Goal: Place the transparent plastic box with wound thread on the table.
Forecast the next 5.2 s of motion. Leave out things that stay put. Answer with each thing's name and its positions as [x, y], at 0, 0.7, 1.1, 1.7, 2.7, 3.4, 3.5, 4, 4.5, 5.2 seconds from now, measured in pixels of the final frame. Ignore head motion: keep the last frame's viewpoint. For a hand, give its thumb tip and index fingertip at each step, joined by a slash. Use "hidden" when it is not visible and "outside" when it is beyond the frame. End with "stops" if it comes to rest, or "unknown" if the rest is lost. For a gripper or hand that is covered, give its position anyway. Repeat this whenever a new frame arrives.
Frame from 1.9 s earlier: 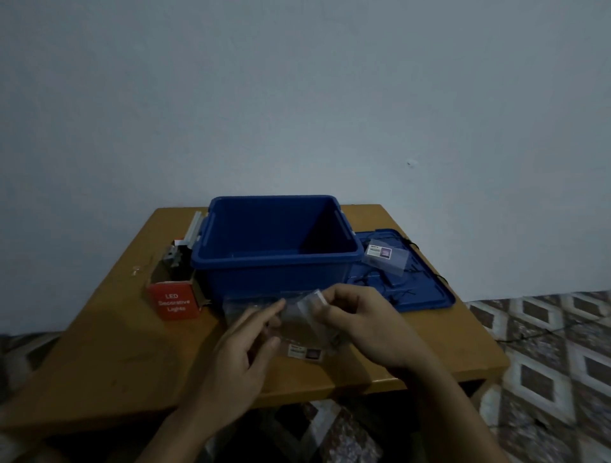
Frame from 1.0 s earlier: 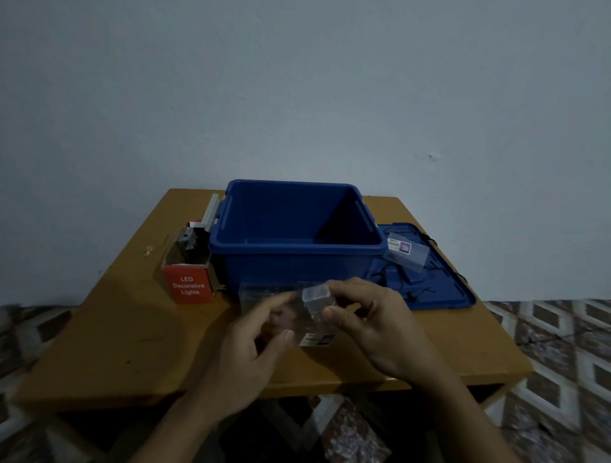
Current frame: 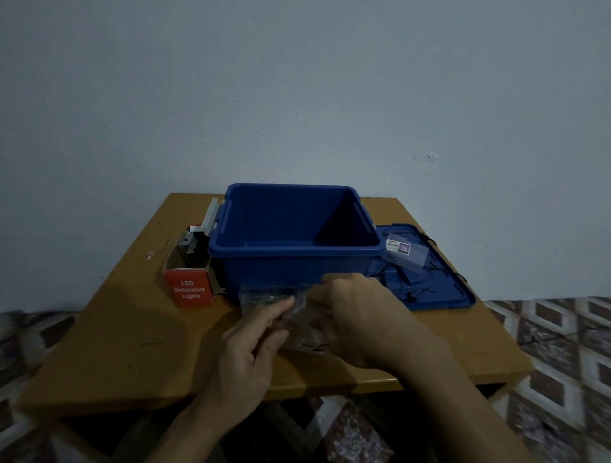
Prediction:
small transparent plastic box with thread: [300, 307] [309, 319] [315, 326] [303, 329] [306, 331] [302, 334] [302, 333] [302, 330] [265, 318] [267, 314]
clear plastic bag with label: [305, 336] [302, 337] [313, 330] [303, 331] [306, 332] [302, 336] [302, 336] [302, 332] [265, 320] [267, 316]
left hand: [282, 330]/[294, 296] [286, 330]/[301, 326] [291, 328]/[299, 329] [285, 329]/[287, 305] [284, 314]/[292, 315] [283, 316]/[297, 315] [279, 316]/[296, 315] [277, 313]/[269, 322] [237, 301]/[230, 330] [243, 316]/[239, 341]
right hand: [301, 317]/[302, 306] [298, 332]/[300, 322] [336, 313]/[338, 315] [333, 320]/[326, 316] [325, 317]/[321, 318] [318, 320]/[314, 325] [319, 320]/[315, 325] [325, 323]/[322, 325] [289, 304]/[291, 315] [292, 323]/[294, 321]

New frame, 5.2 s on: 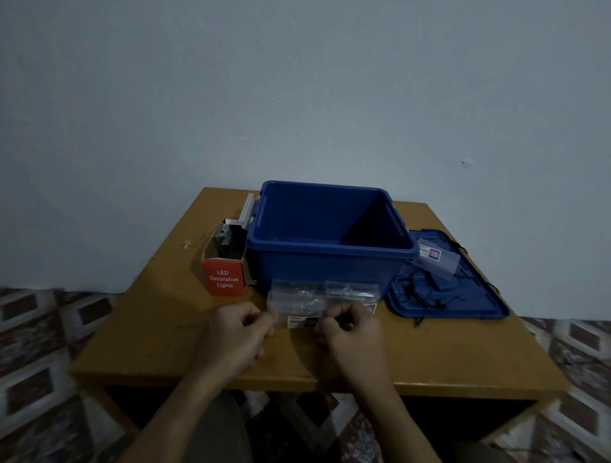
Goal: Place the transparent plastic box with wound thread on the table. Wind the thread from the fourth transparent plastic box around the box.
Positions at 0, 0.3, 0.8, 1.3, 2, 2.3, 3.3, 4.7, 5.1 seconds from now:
small transparent plastic box with thread: [246, 208] [246, 208] [246, 208] [231, 202] [206, 192] [215, 181] [530, 327] outside outside
left hand: [275, 309]/[270, 332] [270, 315]/[268, 337] [180, 238]/[186, 250] [190, 246]/[197, 230] [140, 201]/[134, 222] [145, 195]/[148, 227] [587, 381]/[514, 334] [534, 368]/[539, 361] [586, 398]/[549, 408]
right hand: [321, 319]/[323, 317] [321, 321]/[322, 324] [255, 277]/[259, 275] [214, 228]/[215, 220] [203, 195]/[203, 175] [215, 183]/[217, 148] outside/[604, 332] outside outside

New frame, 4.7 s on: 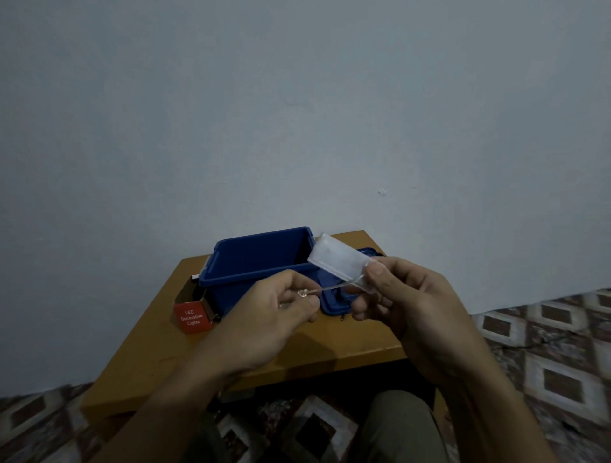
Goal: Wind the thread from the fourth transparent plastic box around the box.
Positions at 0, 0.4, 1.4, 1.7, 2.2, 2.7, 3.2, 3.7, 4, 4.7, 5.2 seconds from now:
small transparent plastic box with thread: [344, 263] [345, 262] [331, 272] [325, 267] [325, 274] [324, 268] [330, 265] [327, 288] [312, 325] [340, 267] [331, 269]
left hand: [314, 294]/[323, 292] [314, 294]/[323, 311] [331, 286]/[344, 302] [326, 289]/[335, 296] [324, 300]/[344, 291] [323, 296]/[334, 280] [324, 295]/[335, 295] [326, 305]/[326, 320] [331, 274]/[311, 292] [334, 273]/[354, 276] [326, 281]/[337, 279]
right hand: [370, 266]/[352, 270] [372, 266]/[352, 271] [349, 278]/[349, 270] [344, 273]/[343, 268] [344, 280]/[337, 264] [348, 282]/[338, 257] [353, 275]/[343, 253] [365, 304]/[341, 278] [335, 320]/[325, 300] [350, 279]/[343, 258] [350, 277]/[343, 250]

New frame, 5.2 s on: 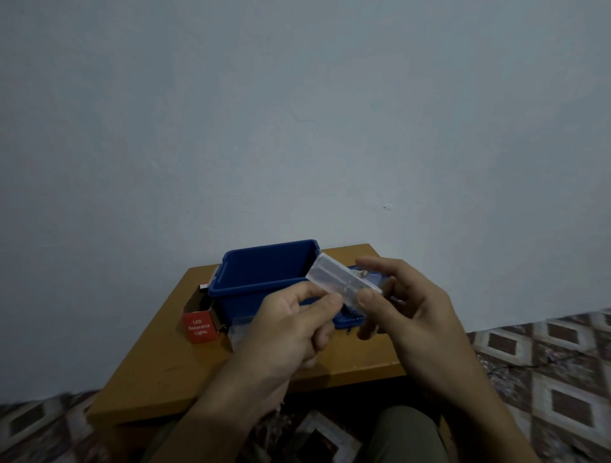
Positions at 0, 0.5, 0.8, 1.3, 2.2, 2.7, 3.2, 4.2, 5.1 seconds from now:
small transparent plastic box with thread: [343, 283] [341, 287] [340, 285] [349, 279] [324, 335] [357, 280] [344, 276] [342, 285] [356, 274]
left hand: [339, 294]/[348, 292] [339, 305]/[356, 295] [336, 306]/[355, 297] [340, 305]/[352, 311] [342, 287]/[325, 308] [351, 273]/[363, 288] [341, 289]/[345, 294] [331, 301]/[330, 303] [330, 308]/[328, 330]
right hand: [362, 291]/[355, 265] [362, 300]/[354, 278] [361, 296]/[354, 273] [371, 285]/[361, 272] [344, 333]/[335, 320] [361, 290]/[361, 278] [359, 290]/[356, 275] [360, 295]/[353, 276] [373, 283]/[364, 271]

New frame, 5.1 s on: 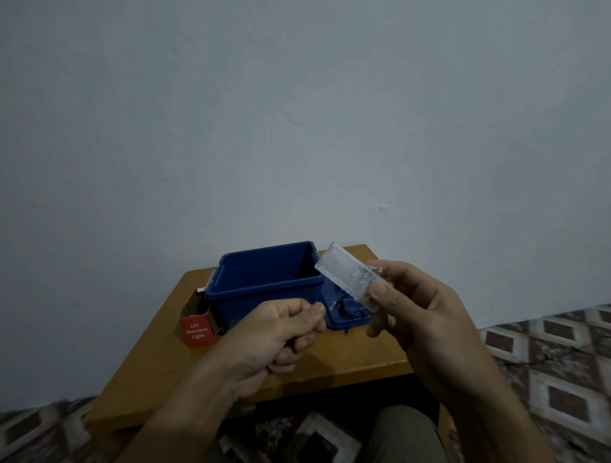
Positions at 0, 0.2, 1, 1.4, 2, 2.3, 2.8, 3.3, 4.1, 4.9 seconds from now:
small transparent plastic box with thread: [351, 275] [340, 294] [345, 291] [343, 278] [339, 284] [336, 284] [336, 284] [352, 272] [314, 355] [339, 288]
left hand: [326, 309]/[324, 331] [325, 311]/[316, 330] [331, 287]/[336, 296] [327, 282]/[328, 295] [325, 286]/[334, 294] [322, 290]/[332, 296] [323, 293]/[335, 289] [324, 291]/[330, 312] [335, 328]/[298, 337] [319, 282]/[324, 263]
right hand: [367, 284]/[358, 273] [367, 309]/[348, 291] [350, 301]/[347, 285] [355, 290]/[351, 274] [357, 292]/[346, 269] [353, 294]/[344, 270] [354, 294]/[346, 270] [371, 287]/[358, 272] [334, 349]/[320, 336] [344, 304]/[343, 280]

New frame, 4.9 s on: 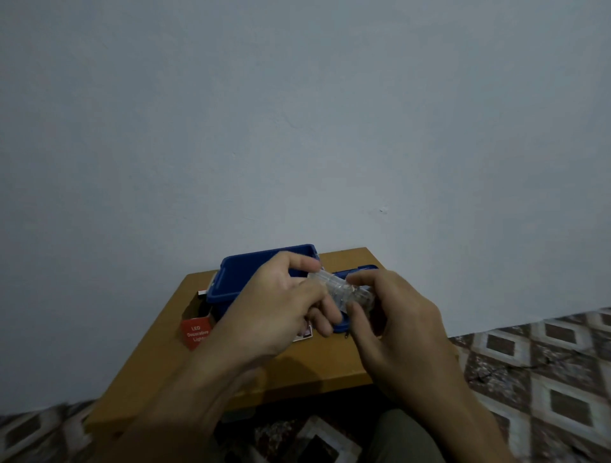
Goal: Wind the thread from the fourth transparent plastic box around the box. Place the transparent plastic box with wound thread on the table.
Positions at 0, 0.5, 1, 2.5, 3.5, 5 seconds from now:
small transparent plastic box with thread: [340, 291] [342, 281] [338, 292] [333, 292] [347, 318] [384, 259]
clear plastic bag with label: [357, 283] [357, 283] [357, 283] [357, 283] [357, 283] [362, 257]
left hand: [320, 285]/[325, 266] [325, 289]/[336, 292] [319, 291]/[322, 294] [320, 296]/[326, 289] [338, 308]/[345, 313] [357, 248]/[356, 251]
right hand: [345, 307]/[343, 283] [353, 295]/[351, 278] [353, 299]/[343, 270] [341, 301]/[337, 277] [348, 308]/[340, 315] [385, 253]/[381, 262]

